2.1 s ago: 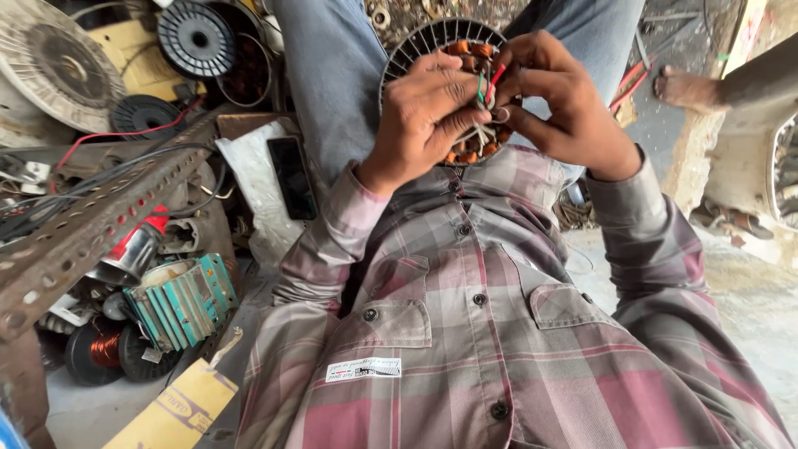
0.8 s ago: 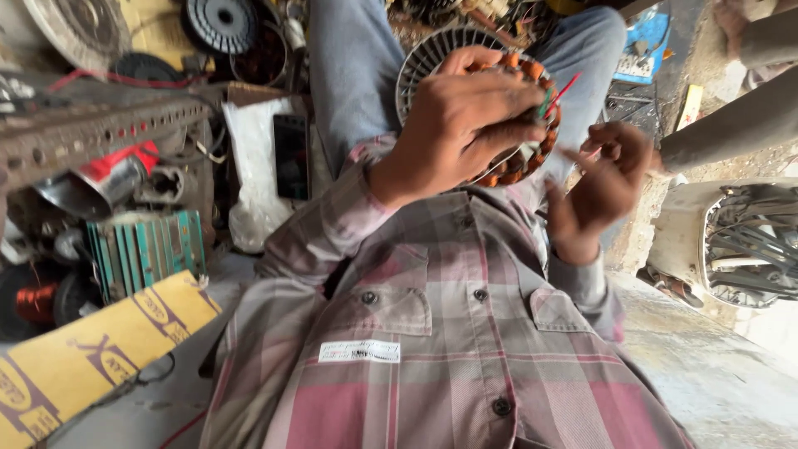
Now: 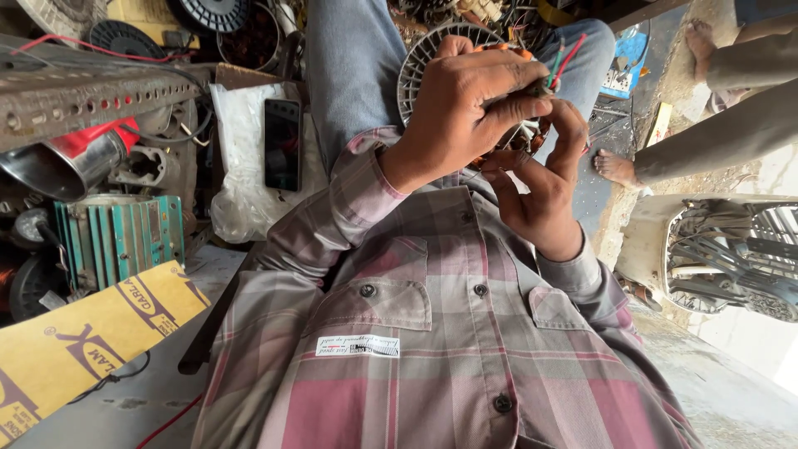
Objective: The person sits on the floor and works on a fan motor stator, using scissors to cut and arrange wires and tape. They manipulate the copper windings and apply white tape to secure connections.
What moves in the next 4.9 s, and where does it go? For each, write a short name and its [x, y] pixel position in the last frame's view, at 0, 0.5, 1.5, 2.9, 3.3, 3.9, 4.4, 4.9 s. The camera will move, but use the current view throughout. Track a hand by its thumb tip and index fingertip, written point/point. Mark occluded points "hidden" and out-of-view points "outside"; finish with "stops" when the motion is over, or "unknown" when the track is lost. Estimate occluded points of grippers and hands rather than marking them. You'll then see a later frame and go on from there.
copper-wound fan stator with lead wires: [501, 107] [503, 105] [513, 106] [470, 105] [479, 98] [491, 82] stops
left hand: [548, 111]/[542, 75] [550, 109]/[540, 67] [544, 103]/[534, 68] [469, 123]/[474, 103] [464, 130]/[461, 96] [403, 56]/[407, 54] [408, 63]/[411, 60] [422, 59]/[425, 54]
right hand: [494, 169]/[494, 161] [531, 127]/[536, 121] [552, 135]/[552, 123] [555, 162]/[560, 157] [547, 77]/[567, 40] outside outside outside

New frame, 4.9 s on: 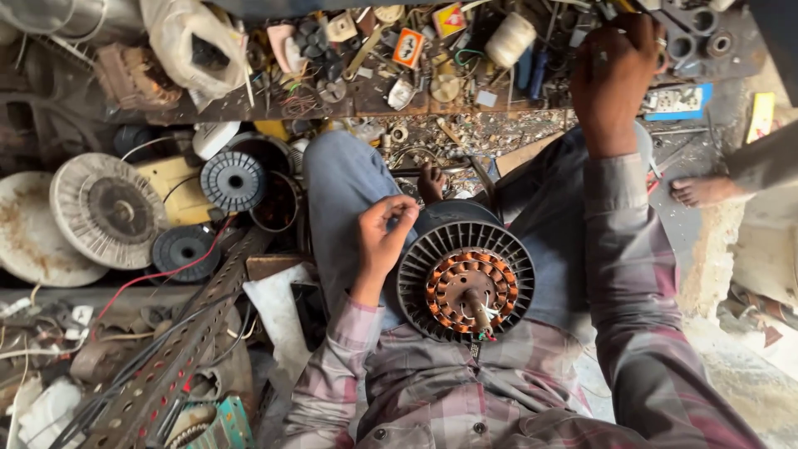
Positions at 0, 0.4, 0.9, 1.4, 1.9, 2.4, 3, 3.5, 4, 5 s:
small white piece of insulating tape: [574, 42] [574, 42] [574, 42] [574, 42] [574, 42] [574, 42] [533, 206] [502, 332] [500, 335] [490, 314]
spool of white thread: [510, 40] [512, 39] [526, 20] [526, 20] [526, 20] [526, 20] [526, 20] hidden hidden hidden
orange matchbox: [408, 47] [408, 47] [441, 37] [449, 40] [449, 40] [449, 40] [449, 40] hidden hidden hidden
left hand: [415, 208]/[418, 201] [424, 205]/[422, 199] [464, 77]/[454, 34] [468, 102]/[464, 85] [488, 117]/[489, 92] [499, 121]/[504, 94] [388, 138]/[387, 130] [494, 353]/[489, 343] [490, 352]/[485, 347] [486, 329]/[485, 322]
right hand: [592, 39]/[587, 28] [513, 61]/[522, 12] [554, 58]/[576, 16] [567, 59]/[597, 26] [553, 65]/[559, 38] [590, 47]/[587, 30] [605, 95]/[625, 81] [510, 351]/[516, 328] [502, 345]/[507, 338] [504, 325]/[507, 321]

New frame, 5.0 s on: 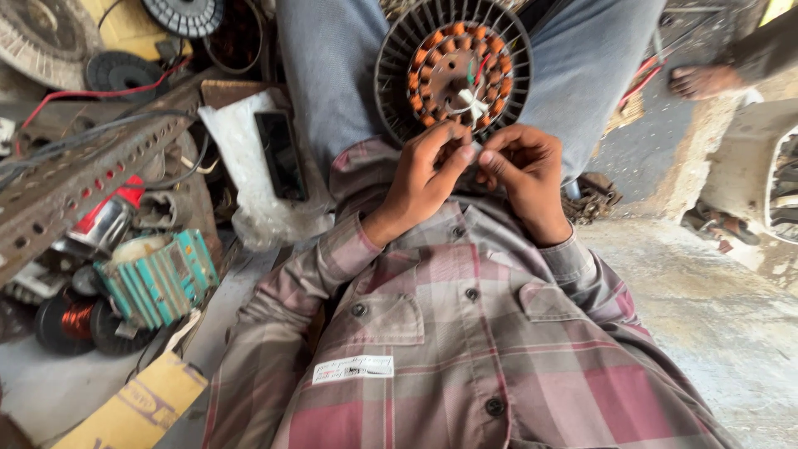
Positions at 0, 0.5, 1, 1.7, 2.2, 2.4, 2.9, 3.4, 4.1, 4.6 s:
orange-handled scissors: hidden hidden hidden [492, 191] [508, 185] [504, 187] [499, 190] [495, 188] stops
small white piece of insulating tape: [475, 148] [453, 119] [442, 111] [474, 138] [482, 134] [481, 134] [480, 135] [477, 136] stops
left hand: [471, 148]/[470, 144] [445, 128]/[448, 121] [437, 124]/[436, 112] [468, 144]/[469, 142] [477, 151]/[486, 127] [476, 149]/[486, 130] [473, 139]/[479, 139] [469, 135]/[475, 142] [470, 137]/[467, 152] [465, 136]/[467, 153]

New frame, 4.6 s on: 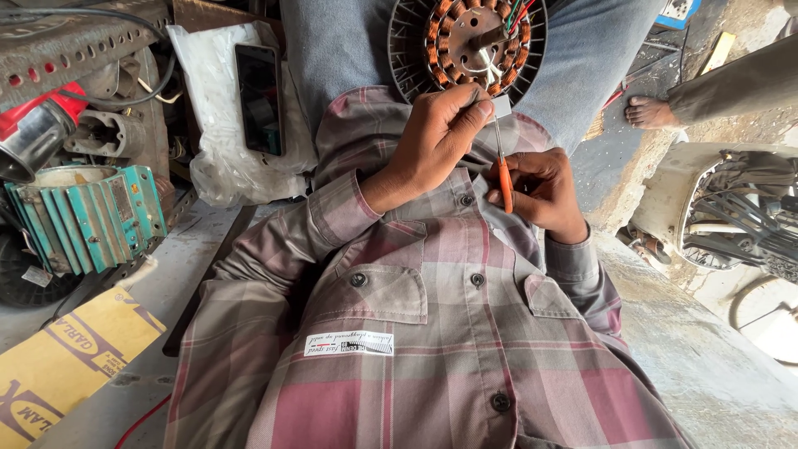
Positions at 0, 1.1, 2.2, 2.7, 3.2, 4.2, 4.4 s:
orange-handled scissors: [503, 170] [505, 170] [516, 159] [517, 153] [505, 148] [580, 82] [602, 92]
small white piece of insulating tape: [500, 107] [501, 110] [508, 105] [510, 109] [504, 99] outside outside
left hand: [490, 101]/[484, 122] [491, 107]/[492, 124] [499, 110]/[494, 133] [504, 120]/[493, 142] [502, 111]/[491, 138] outside outside/[377, 9]
right hand: [492, 194]/[489, 174] [494, 198]/[494, 183] [512, 193]/[491, 167] [519, 189]/[493, 164] [496, 182]/[480, 152] [549, 91]/[579, 35] [588, 97]/[609, 93]

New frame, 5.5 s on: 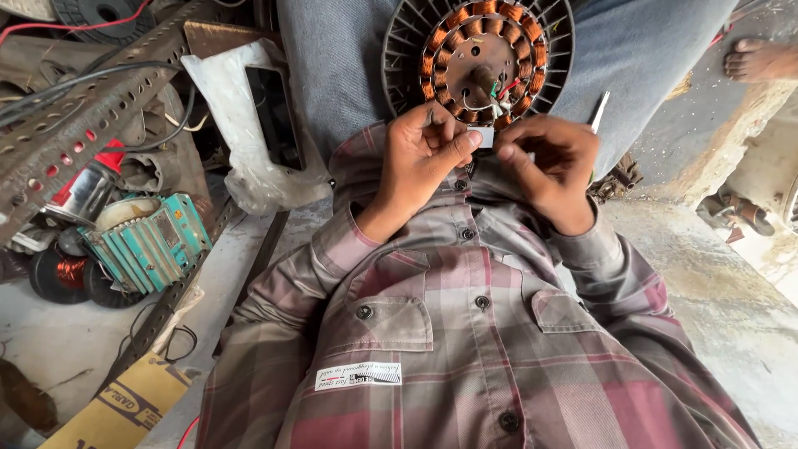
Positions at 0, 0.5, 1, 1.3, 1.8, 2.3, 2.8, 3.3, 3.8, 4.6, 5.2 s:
small white piece of insulating tape: [481, 137] [481, 159] [483, 189] [484, 191] [478, 193] [468, 180] [469, 165] [476, 185] [480, 190] [476, 152] [482, 122]
left hand: [474, 136]/[450, 143] [477, 162]/[474, 152] [477, 194]/[470, 192] [478, 198]/[473, 197] [481, 225]/[494, 229] [461, 187]/[458, 174] [462, 173]/[452, 146] [469, 192]/[472, 189] [466, 199]/[483, 202] [469, 167]/[472, 153] [474, 130]/[443, 136]
right hand: [500, 146]/[502, 143] [495, 165]/[499, 162] [487, 184]/[490, 182] [490, 188]/[495, 185] [488, 179]/[490, 182] [501, 165]/[500, 156] [475, 176]/[478, 170] [482, 184]/[488, 182] [475, 186]/[481, 184] [490, 158]/[496, 151] [520, 135]/[527, 126]

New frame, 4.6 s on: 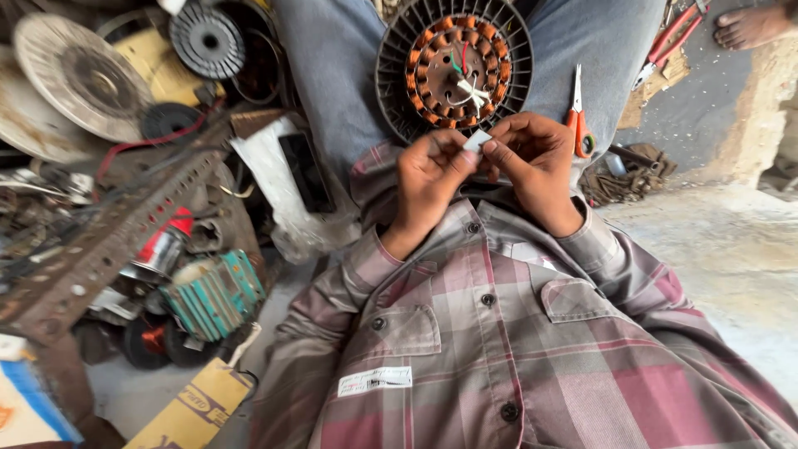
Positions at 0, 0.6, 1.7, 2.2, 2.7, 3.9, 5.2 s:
copper-wound fan stator with lead wires: [458, 72] [458, 72] [458, 72] [469, 51] [471, 47] stops
small white piece of insulating tape: [478, 141] [477, 116] [475, 93] [475, 89] [478, 83] stops
left hand: [474, 155]/[474, 143] [472, 125]/[445, 137] [472, 114]/[450, 80] [477, 102]/[458, 57] [485, 97]/[449, 50] [484, 93]/[458, 35] [493, 94]/[453, 32]
right hand: [492, 143]/[496, 136] [515, 117]/[519, 107] [557, 87]/[563, 85] [558, 80]/[567, 79] [533, 64]/[534, 55] [512, 81]/[505, 65] [516, 80]/[509, 65]

